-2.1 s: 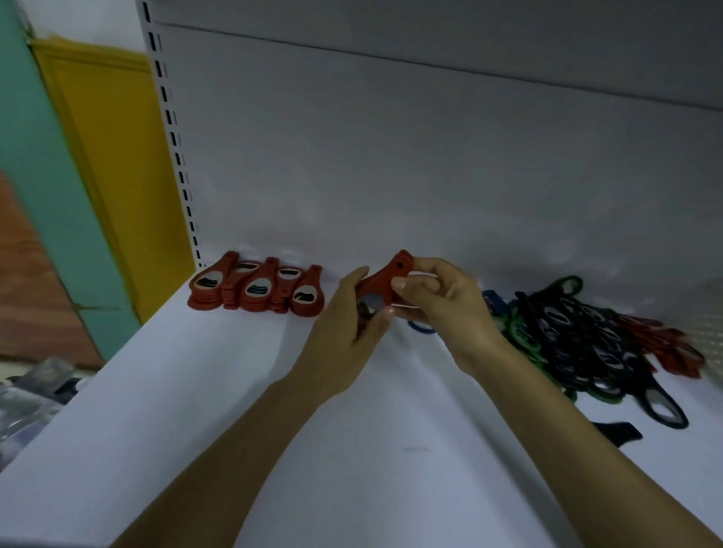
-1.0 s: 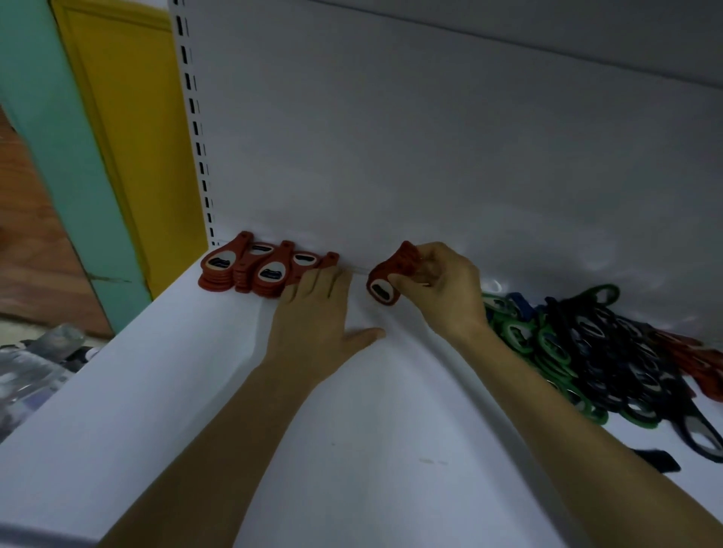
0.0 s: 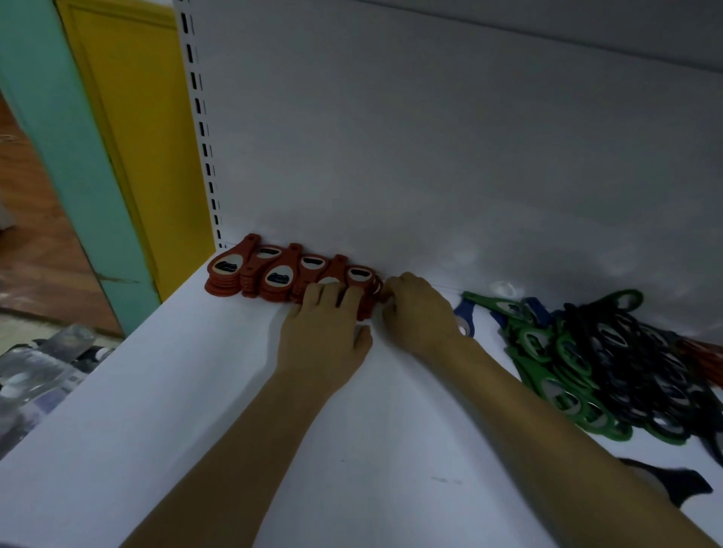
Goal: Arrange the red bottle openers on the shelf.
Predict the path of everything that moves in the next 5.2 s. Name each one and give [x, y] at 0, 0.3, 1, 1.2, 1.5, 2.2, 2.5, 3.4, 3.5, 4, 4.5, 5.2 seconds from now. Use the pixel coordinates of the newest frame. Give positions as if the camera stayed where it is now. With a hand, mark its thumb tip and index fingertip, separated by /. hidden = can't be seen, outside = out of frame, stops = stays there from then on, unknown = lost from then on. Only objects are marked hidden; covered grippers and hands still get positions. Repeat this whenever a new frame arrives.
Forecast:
stack of red bottle openers: [705, 357] [705, 357] [705, 357] [705, 357] [705, 357] [705, 357] [705, 357] outside outside [719, 386] [693, 358] [677, 352]
left hand: [365, 321]/[354, 287] [366, 322]/[347, 282] [364, 324]/[352, 280] [399, 342]/[394, 290] [633, 411]/[634, 349] outside outside/[714, 351] outside outside outside [714, 388]/outside [708, 387]/[716, 358]
right hand: [389, 297]/[381, 291] [381, 298]/[377, 290] [363, 302]/[375, 282] [408, 309]/[415, 277] [651, 340]/[640, 319] [717, 411]/outside [708, 393]/[708, 378] outside outside outside [699, 401]/[683, 401] [717, 384]/[715, 374]

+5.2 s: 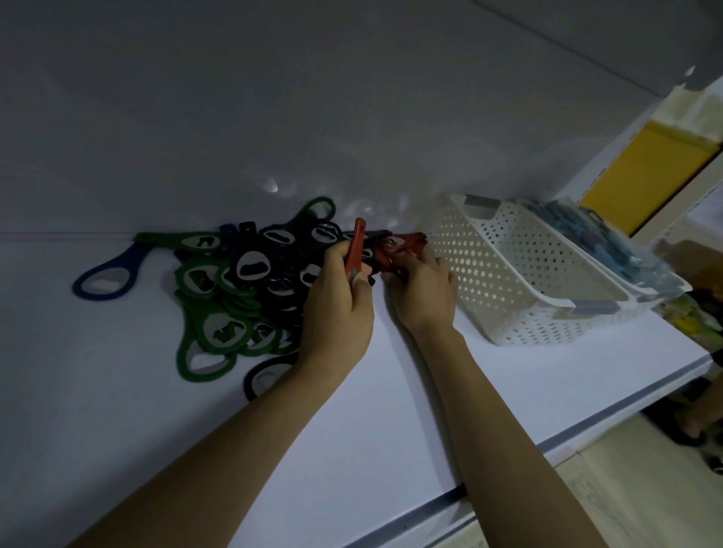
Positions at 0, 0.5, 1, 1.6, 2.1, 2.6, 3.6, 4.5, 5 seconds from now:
stack of red bottle openers: [356, 249] [356, 250] [367, 256] [364, 254] [385, 270] [370, 259] [355, 250] [348, 254] [346, 250]
left hand: [357, 274]/[361, 246] [377, 263]/[370, 248] [390, 272]/[377, 250] [373, 270]/[373, 261] [407, 284]/[391, 266] [375, 277]/[378, 264] [346, 252]/[370, 262] [359, 264]/[358, 240] [358, 247]/[363, 245]
right hand: [392, 268]/[395, 260] [438, 239]/[426, 247] [394, 242]/[378, 233] [407, 266]/[412, 279] [419, 233]/[403, 246] [399, 234]/[395, 223] [410, 245]/[408, 239] [402, 292]/[394, 271] [410, 258]/[403, 246]

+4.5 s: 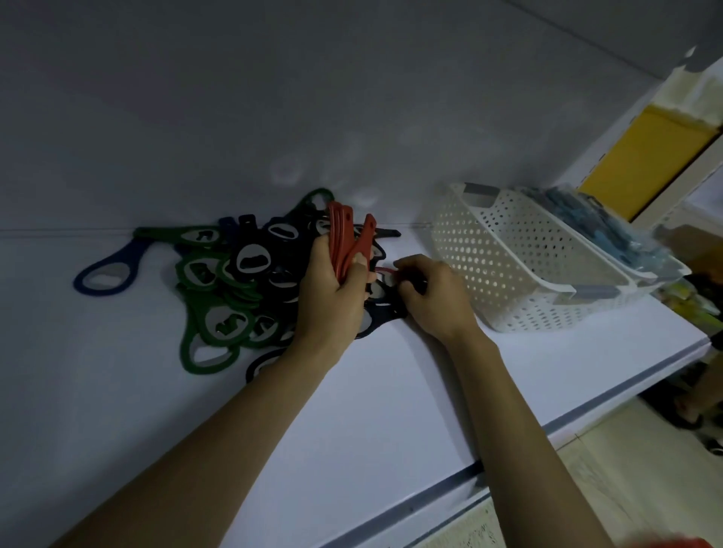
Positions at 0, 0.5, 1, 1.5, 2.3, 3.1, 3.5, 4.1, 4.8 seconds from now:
stack of red bottle openers: [349, 244] [347, 240] [362, 244] [400, 268] [410, 250] outside outside outside outside
left hand: [360, 253]/[358, 229] [359, 236]/[364, 234] [376, 261]/[373, 230] [406, 290]/[386, 227] [372, 244]/[377, 199] outside outside outside [38, 334]/[14, 245]
right hand: [403, 282]/[394, 261] [411, 247]/[404, 234] [393, 233]/[384, 233] [406, 226]/[381, 226] [370, 240]/[364, 233] outside outside outside [63, 255]/[72, 240]

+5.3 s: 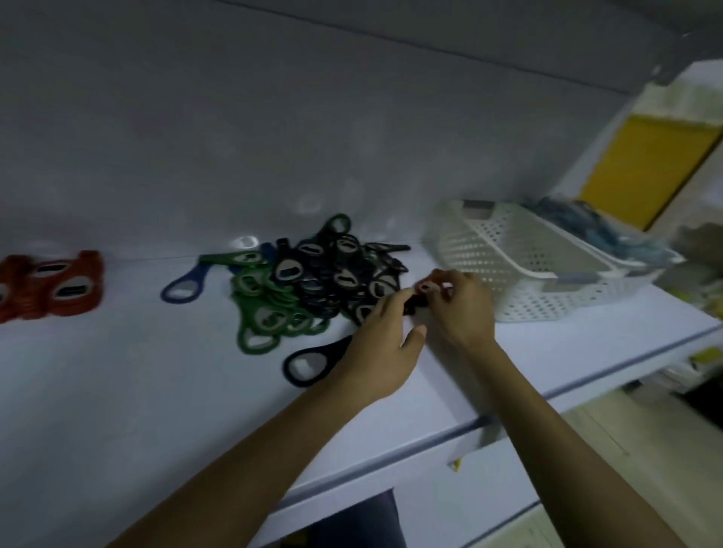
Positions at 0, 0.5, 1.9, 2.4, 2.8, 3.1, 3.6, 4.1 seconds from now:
small stack of red bottle openers: [429, 286] [416, 283] [383, 275] [379, 274] [389, 274] [384, 275] [392, 277] [352, 253]
left hand: [423, 324]/[418, 285] [403, 300]/[415, 289] [396, 282]/[400, 277] [384, 279]/[387, 261] [395, 288]/[391, 256] [393, 289]/[391, 267] [395, 280]/[400, 270] [340, 227]/[377, 253]
right hand: [433, 288]/[431, 284] [433, 298]/[432, 300] [452, 258]/[441, 265] [429, 280]/[411, 281] [443, 292]/[450, 287] [442, 300]/[442, 284] [426, 286]/[429, 270] [352, 273]/[342, 280]

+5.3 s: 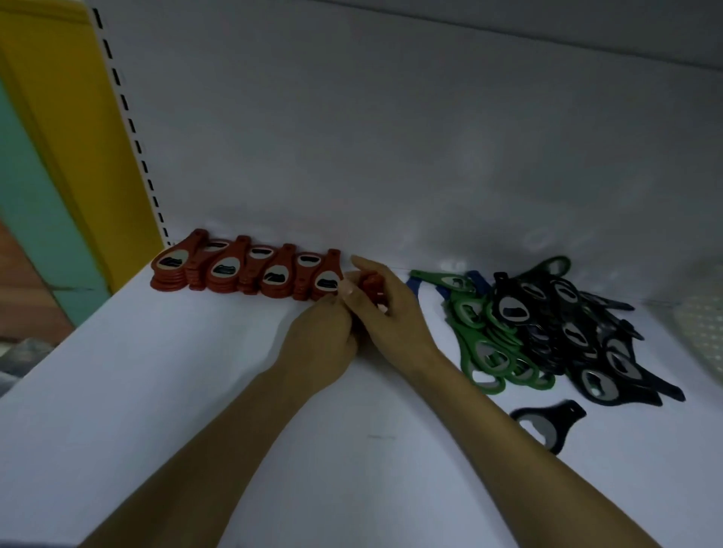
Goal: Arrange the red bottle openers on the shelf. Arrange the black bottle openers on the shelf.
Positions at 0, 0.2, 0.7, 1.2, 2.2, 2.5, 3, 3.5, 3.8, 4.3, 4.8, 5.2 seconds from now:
small stack of red bottle openers: [372, 290] [369, 301] [387, 271] [353, 281] stops
bunch of black bottle openers: [548, 425] [548, 425] [548, 425] [548, 425] [548, 425] [548, 425] [554, 411] [448, 291] [455, 293] [460, 298] [458, 296] [470, 311]
left hand: [354, 315]/[359, 301] [362, 310]/[356, 300] [342, 316]/[333, 286] [340, 310]/[336, 288] [358, 328]/[364, 309] [498, 402]/[482, 394] [571, 431]/[577, 378] [458, 292]/[466, 298] [464, 300]/[476, 301] [463, 294]/[478, 285] [471, 294]/[477, 280] [467, 281]/[485, 294]
right hand: [341, 286]/[346, 258] [371, 295]/[370, 270] [392, 274]/[384, 265] [368, 302]/[350, 289] [388, 308]/[383, 286] [541, 389]/[544, 381] [608, 375]/[595, 362] [498, 321]/[510, 297] [535, 303]/[531, 301] [485, 323]/[475, 328] [529, 310]/[538, 308] [527, 306]/[532, 298]

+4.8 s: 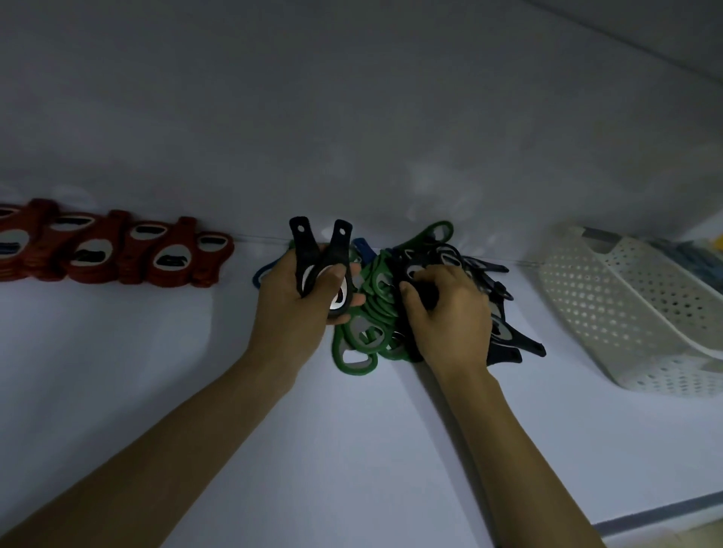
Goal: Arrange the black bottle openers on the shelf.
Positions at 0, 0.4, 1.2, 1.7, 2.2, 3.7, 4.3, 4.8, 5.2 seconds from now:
bunch of black bottle openers: [324, 269] [339, 286] [334, 284] [336, 280] [340, 283] [344, 280] [362, 281] [368, 301] [144, 317]
left hand: [339, 266]/[345, 250] [333, 252]/[355, 265] [346, 283]/[350, 264] [349, 278]/[355, 266] [333, 259]/[361, 277] [356, 288]/[353, 260] [376, 299]/[375, 265] [364, 325]/[361, 288] unknown
right hand: [407, 279]/[418, 276] [400, 276]/[407, 267] [410, 277]/[410, 265] [443, 269]/[431, 261] [449, 259]/[427, 261] [407, 299]/[409, 272] [413, 269]/[409, 263] [347, 277]/[343, 255] [100, 285]/[109, 257]

